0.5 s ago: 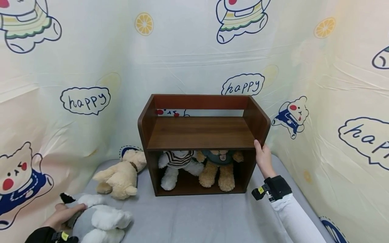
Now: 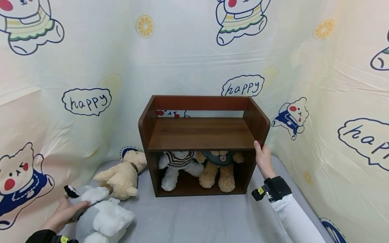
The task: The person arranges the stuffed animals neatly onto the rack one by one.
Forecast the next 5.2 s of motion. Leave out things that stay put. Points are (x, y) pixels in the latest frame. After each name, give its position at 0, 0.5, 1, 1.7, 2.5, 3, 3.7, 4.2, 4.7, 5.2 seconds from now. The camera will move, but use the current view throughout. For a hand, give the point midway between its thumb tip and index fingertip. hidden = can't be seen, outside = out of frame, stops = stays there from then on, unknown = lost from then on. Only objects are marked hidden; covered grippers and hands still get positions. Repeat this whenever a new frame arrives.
gray and white husky plush: hidden hidden (108, 208) (119, 205) (134, 204) (142, 202) (153, 195) (159, 186) (161, 174) (162, 156)

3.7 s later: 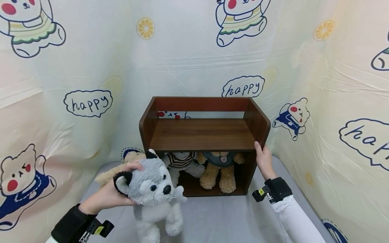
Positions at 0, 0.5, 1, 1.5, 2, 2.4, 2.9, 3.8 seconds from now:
gray and white husky plush: (153, 196) (159, 187) (161, 175) (162, 157) (164, 139) (165, 127) (169, 124) (173, 123)
left hand: (136, 187) (140, 178) (141, 164) (142, 147) (143, 126) (145, 113) (153, 110) (161, 113)

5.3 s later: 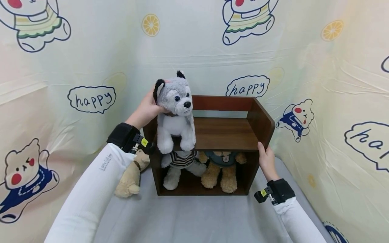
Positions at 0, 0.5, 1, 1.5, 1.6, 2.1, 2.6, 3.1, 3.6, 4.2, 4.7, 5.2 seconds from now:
left hand: (163, 96) (163, 93) (161, 90) (159, 90) (159, 91) (160, 98) (159, 105) (158, 111) (165, 129) (162, 152) (160, 167) (154, 176)

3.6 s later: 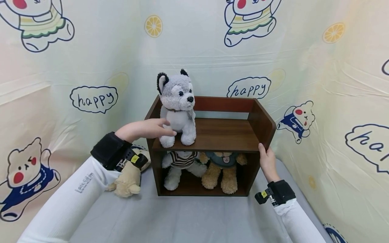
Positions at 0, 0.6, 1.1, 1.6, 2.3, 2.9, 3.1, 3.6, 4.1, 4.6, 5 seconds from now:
left hand: (166, 129) (164, 152) (162, 167) (156, 176) (142, 173) (130, 165) (129, 163) (123, 156) (118, 153) (114, 156) (113, 158)

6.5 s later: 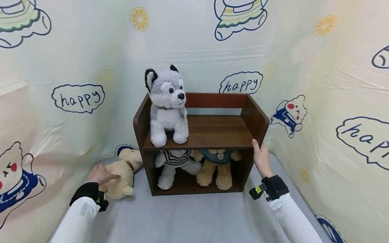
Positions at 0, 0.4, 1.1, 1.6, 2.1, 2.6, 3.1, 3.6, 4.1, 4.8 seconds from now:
beige plush puppy: (120, 173) (120, 174) (121, 174) (123, 175) (124, 175) (125, 176) (127, 176) stops
left hand: (104, 171) (104, 172) (106, 173) (111, 177) (116, 179) (118, 177) (121, 177) stops

